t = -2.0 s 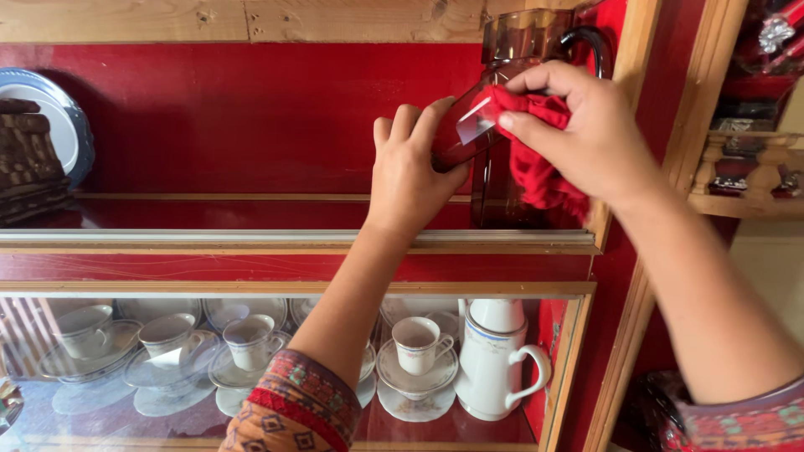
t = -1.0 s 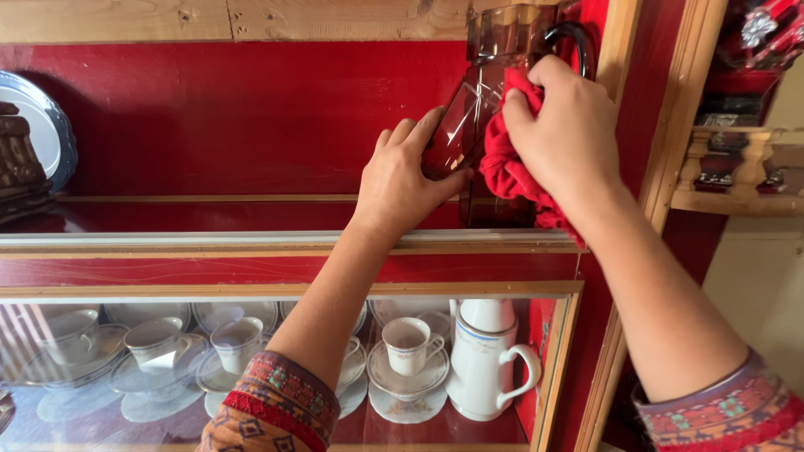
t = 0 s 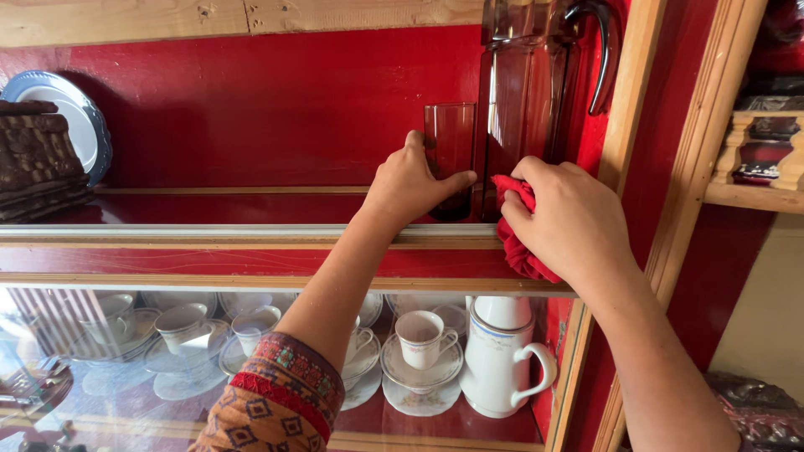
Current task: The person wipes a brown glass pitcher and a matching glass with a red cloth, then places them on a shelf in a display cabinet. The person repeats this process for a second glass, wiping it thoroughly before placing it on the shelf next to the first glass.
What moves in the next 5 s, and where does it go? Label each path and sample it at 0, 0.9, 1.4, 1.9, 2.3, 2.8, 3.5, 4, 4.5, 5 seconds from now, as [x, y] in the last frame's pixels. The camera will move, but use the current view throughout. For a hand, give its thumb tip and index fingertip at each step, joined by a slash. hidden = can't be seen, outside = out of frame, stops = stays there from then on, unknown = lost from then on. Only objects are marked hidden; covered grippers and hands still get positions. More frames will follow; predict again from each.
red cloth: [520, 232] [505, 235] [500, 237] [502, 233] [519, 372] outside hidden hidden hidden hidden
brown drinking glass: [450, 159] [447, 167] [450, 169] [450, 176] [450, 176] hidden hidden hidden hidden hidden
left hand: [473, 180]/[423, 145] [472, 193]/[420, 154] [474, 194]/[418, 153] [415, 125]/[380, 103] outside/[463, 366] outside unknown
right hand: [509, 198]/[523, 181] [499, 202]/[515, 195] [496, 205]/[512, 199] [508, 198]/[518, 195] [525, 378]/[557, 354] outside unknown

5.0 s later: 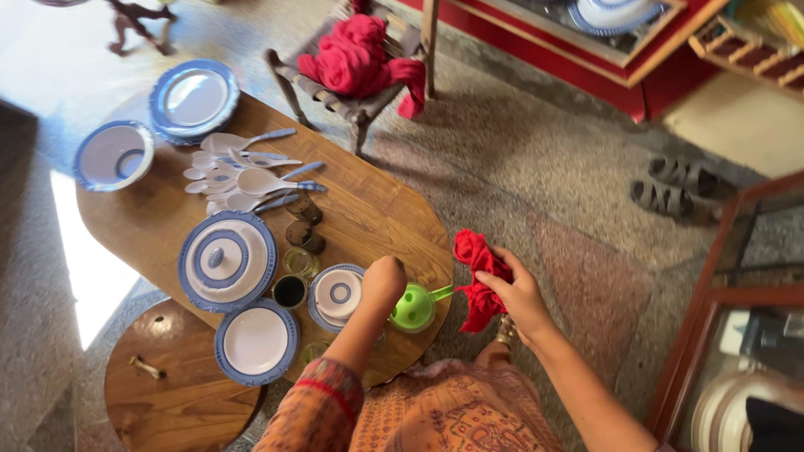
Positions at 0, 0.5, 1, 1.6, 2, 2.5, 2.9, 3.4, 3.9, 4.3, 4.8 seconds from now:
red cloth: [480, 279] [453, 273] [449, 264] [522, 243] [629, 277] [731, 369] outside outside outside outside outside
brown drinking glass: [384, 272] [384, 272] [381, 257] [476, 254] [570, 277] [655, 362] outside outside outside outside hidden
left hand: [399, 269]/[400, 272] [406, 272]/[401, 262] [404, 266]/[398, 249] [483, 199]/[474, 170] [594, 289]/[562, 247] [601, 359]/[612, 276] [622, 387]/[692, 330] outside outside outside unknown
right hand: [482, 272]/[484, 250] [450, 266]/[455, 248] [451, 256]/[452, 245] [541, 250]/[522, 231] [614, 284]/[620, 251] [778, 438]/[782, 374] outside outside outside outside outside

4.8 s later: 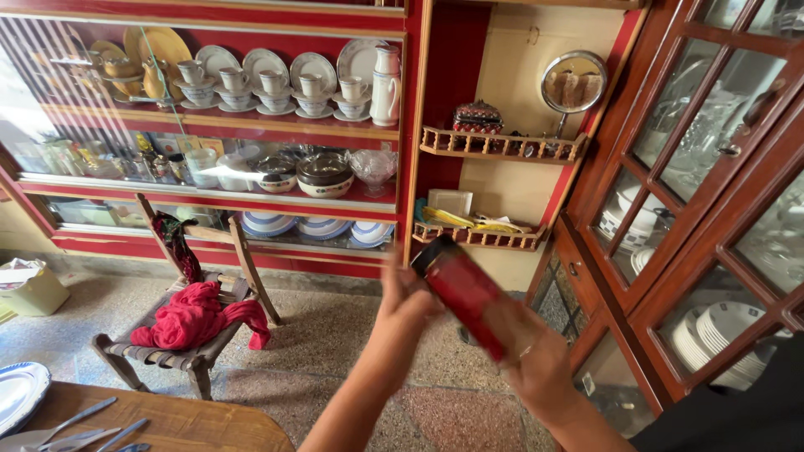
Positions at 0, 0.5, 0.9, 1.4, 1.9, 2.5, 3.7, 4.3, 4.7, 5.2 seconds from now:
red cloth: [472, 301] [491, 329] [430, 288] [372, 271] [369, 248] [384, 244] [386, 233] [371, 233] [367, 245] [378, 243]
brown drinking glass: [470, 299] [483, 315] [424, 270] [361, 245] [350, 224] [366, 223] [375, 211] [361, 218] [361, 221] [367, 226]
left hand: [440, 299]/[421, 237] [499, 309]/[483, 270] [427, 240]/[422, 232] [345, 229]/[372, 207] [338, 196]/[334, 182] [353, 182]/[350, 183] [371, 190]/[366, 176] [361, 187]/[359, 188] [360, 209]/[370, 194] [366, 199]/[353, 193]
right hand: [491, 343]/[483, 309] [481, 340]/[483, 300] [435, 306]/[438, 268] [382, 276]/[379, 253] [363, 253]/[371, 240] [390, 257]/[392, 249] [388, 235]/[387, 228] [373, 252]/[383, 224] [382, 244]/[372, 225] [376, 257]/[382, 237]

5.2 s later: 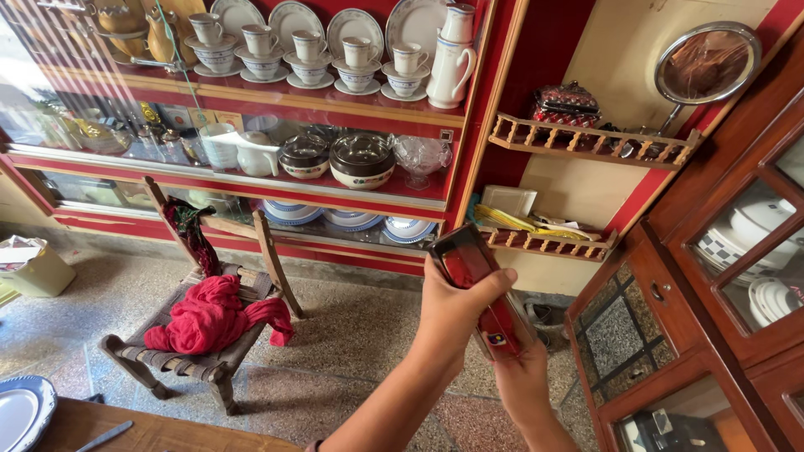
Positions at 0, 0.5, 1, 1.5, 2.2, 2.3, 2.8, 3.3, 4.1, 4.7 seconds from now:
red cloth: [487, 308] [497, 300] [500, 328] [489, 309] [508, 322] [506, 303] [494, 331] [493, 317] [512, 279] [579, 231]
brown drinking glass: [484, 293] [494, 287] [499, 303] [488, 296] [504, 301] [506, 294] [492, 310] [489, 302] [503, 258] [476, 199]
left hand: [510, 274]/[470, 247] [511, 288]/[466, 241] [530, 311]/[511, 258] [517, 274]/[481, 255] [526, 308]/[513, 249] [520, 285]/[487, 254] [498, 304]/[510, 251] [498, 275]/[480, 265] [509, 223]/[493, 220] [439, 178]/[464, 180]
right hand: [486, 330]/[491, 298] [516, 327]/[501, 297] [525, 332]/[501, 300] [504, 339]/[506, 310] [532, 338]/[514, 304] [514, 334]/[511, 308] [520, 337]/[498, 305] [495, 347]/[498, 309] [523, 298]/[521, 272] [616, 225]/[590, 216]

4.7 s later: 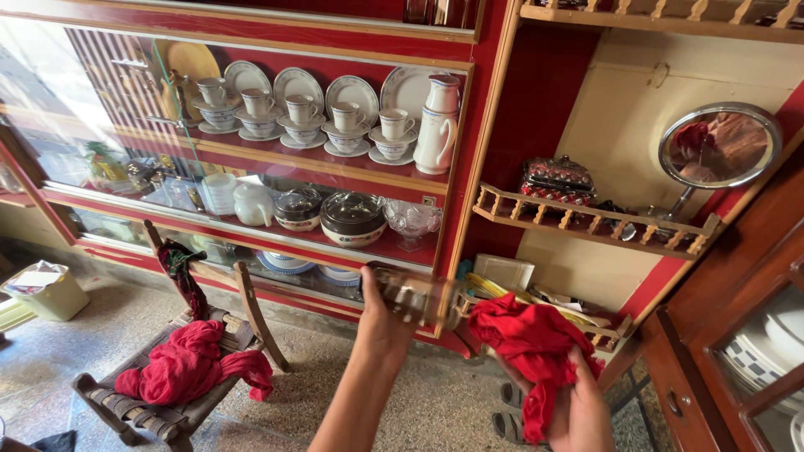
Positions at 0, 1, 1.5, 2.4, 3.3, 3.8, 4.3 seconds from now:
red cloth: [534, 349] [476, 307] [395, 248] [419, 205] [394, 251] [421, 191] [392, 212]
brown drinking glass: [411, 298] [462, 255] [363, 211] [391, 226] [385, 206] [393, 238] [372, 203]
left hand: [365, 272]/[403, 272] [450, 281]/[446, 252] [353, 236]/[353, 214] [372, 238]/[373, 226] [364, 218]/[377, 218] [373, 230]/[391, 223] [355, 207]/[381, 215]
right hand: [575, 351]/[551, 330] [461, 299]/[497, 275] [382, 243]/[406, 227] [404, 205]/[421, 196] [399, 240]/[410, 229] [400, 200]/[416, 179] [379, 215]/[395, 188]

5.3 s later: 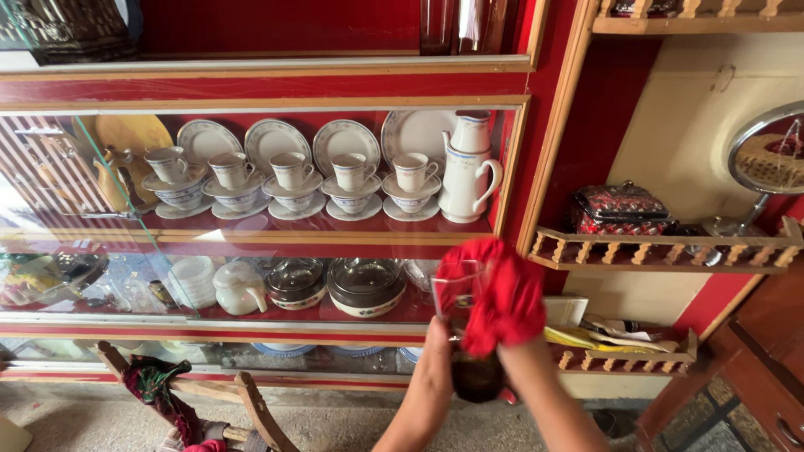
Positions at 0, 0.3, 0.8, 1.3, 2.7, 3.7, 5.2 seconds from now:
red cloth: [500, 293] [465, 369] [471, 320] [494, 278] [457, 354] [527, 310] [594, 450]
brown drinking glass: [467, 329] [439, 304] [421, 294] [459, 327] [429, 282] [427, 301] [535, 396]
left hand: [436, 326]/[464, 310] [404, 317]/[441, 312] [417, 316]/[433, 306] [423, 316]/[471, 313] [436, 311]/[415, 288] [440, 337]/[419, 309] [504, 423]/[522, 351]
right hand: [481, 307]/[486, 280] [462, 353]/[474, 319] [458, 308]/[459, 285] [487, 263]/[476, 245] [460, 305]/[440, 305] [528, 316]/[514, 283] [598, 429]/[592, 419]

